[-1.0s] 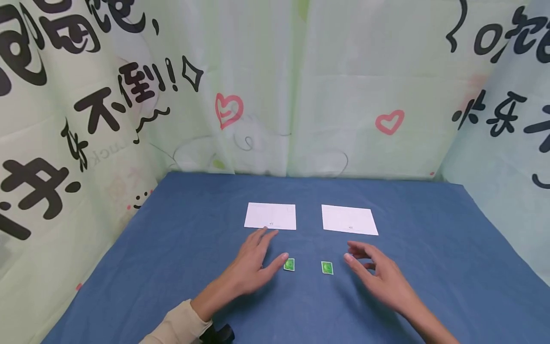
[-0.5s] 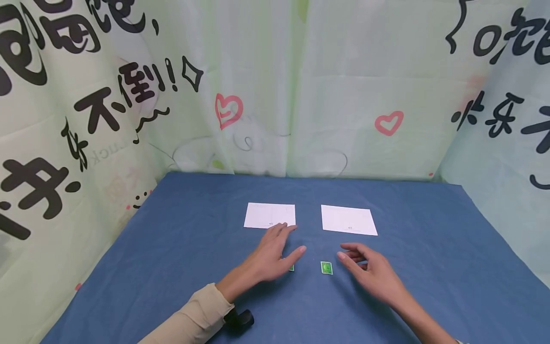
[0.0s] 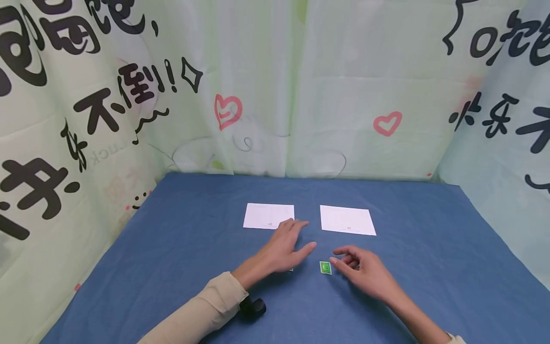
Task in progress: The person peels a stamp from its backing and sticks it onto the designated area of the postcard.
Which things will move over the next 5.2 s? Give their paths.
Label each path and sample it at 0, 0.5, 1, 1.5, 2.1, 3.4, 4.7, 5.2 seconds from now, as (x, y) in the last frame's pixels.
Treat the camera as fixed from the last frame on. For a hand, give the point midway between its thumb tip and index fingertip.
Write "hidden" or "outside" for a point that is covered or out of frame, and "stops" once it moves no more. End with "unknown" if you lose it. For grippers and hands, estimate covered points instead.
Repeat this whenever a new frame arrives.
green postage stamp: (326, 268) (326, 268) (326, 268) (326, 268) (326, 268) (327, 267) (325, 252) (323, 253)
left hand: (317, 232) (327, 226) unknown

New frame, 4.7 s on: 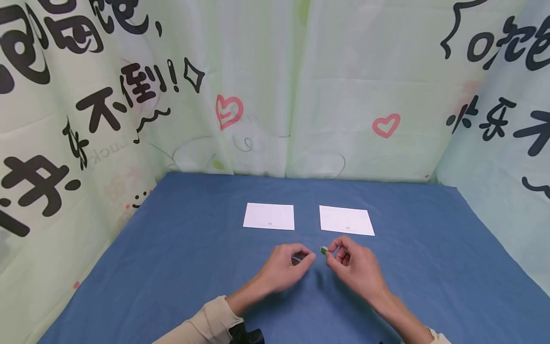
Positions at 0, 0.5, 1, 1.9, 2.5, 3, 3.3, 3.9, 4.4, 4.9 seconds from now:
green postage stamp: (325, 250) (323, 251) (321, 250) (320, 252) (316, 255) (316, 259) (317, 260) (307, 257) (309, 258) (315, 264)
small white backing paper: hidden hidden hidden hidden hidden hidden (325, 258) (335, 258) (322, 289) (322, 289)
left hand: (322, 255) (329, 251) (326, 250) (321, 252) (322, 256) (323, 258) (318, 259) (308, 257) (310, 258) (317, 264)
right hand: (335, 253) (334, 254) (331, 257) (327, 257) (326, 262) (328, 262) (334, 260) (345, 260) (341, 263) (330, 274)

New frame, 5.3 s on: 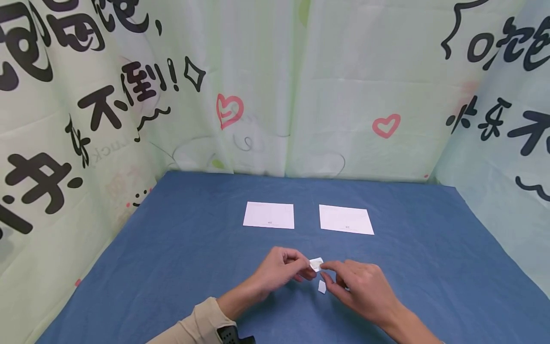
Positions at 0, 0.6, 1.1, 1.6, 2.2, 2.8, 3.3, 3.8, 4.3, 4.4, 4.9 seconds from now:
green postage stamp: (316, 264) (317, 265) (331, 257) (344, 244) (355, 237) (360, 231) (362, 226) (364, 223) (367, 219) (367, 218) (368, 214)
left hand: (319, 264) (322, 265) (321, 262) (320, 250) (328, 236) (329, 223) (330, 220) (336, 217) (333, 215) stops
right hand: (327, 272) (329, 271) (339, 260) (353, 247) (364, 238) (368, 231) (370, 227) (372, 223) (375, 220) (375, 219) (376, 215)

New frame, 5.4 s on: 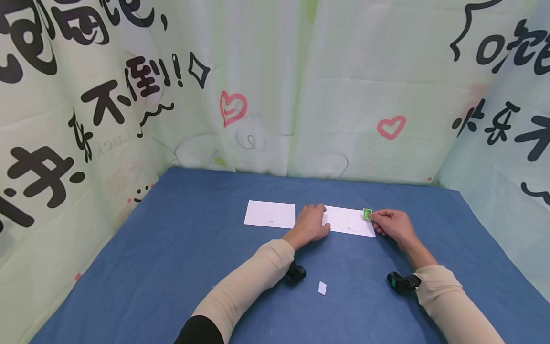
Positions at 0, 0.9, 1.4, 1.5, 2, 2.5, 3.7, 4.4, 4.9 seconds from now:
right hand: (376, 215) (375, 218) (374, 218) (374, 218) (375, 217) (376, 216) (362, 220) stops

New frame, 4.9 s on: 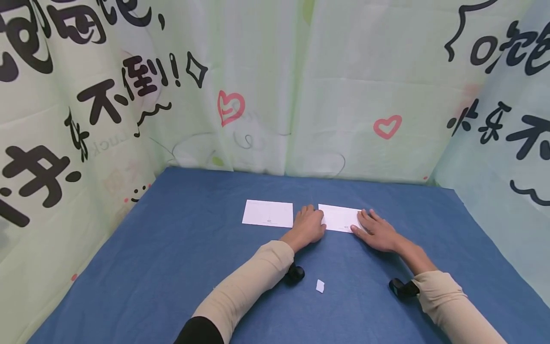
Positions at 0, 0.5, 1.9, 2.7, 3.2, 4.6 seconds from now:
left hand: (329, 222) (329, 223) (324, 220) (293, 217) (275, 216) (254, 218)
right hand: (359, 220) (359, 221) (369, 221) (340, 226) (319, 235) (297, 256)

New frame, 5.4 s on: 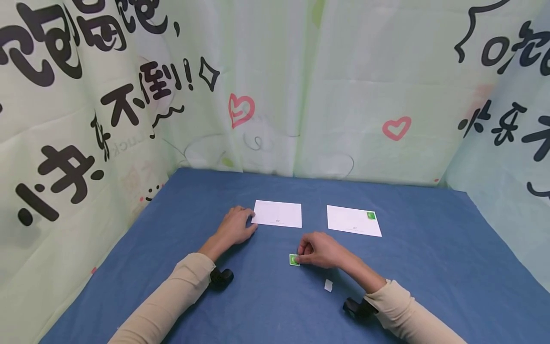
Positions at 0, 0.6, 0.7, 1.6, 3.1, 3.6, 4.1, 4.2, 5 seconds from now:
green postage stamp: (295, 260) (294, 259) (294, 258) (308, 247) (305, 244) (305, 249) (298, 249) stops
small white backing paper: hidden hidden hidden hidden hidden hidden (311, 247) (313, 249) (318, 281)
left hand: (264, 219) (264, 219) (265, 220) (297, 244) (310, 248) (312, 252) (302, 252) stops
right hand: (305, 256) (305, 254) (306, 254) (320, 248) (315, 250) (316, 250) (323, 248) (324, 248) (315, 257)

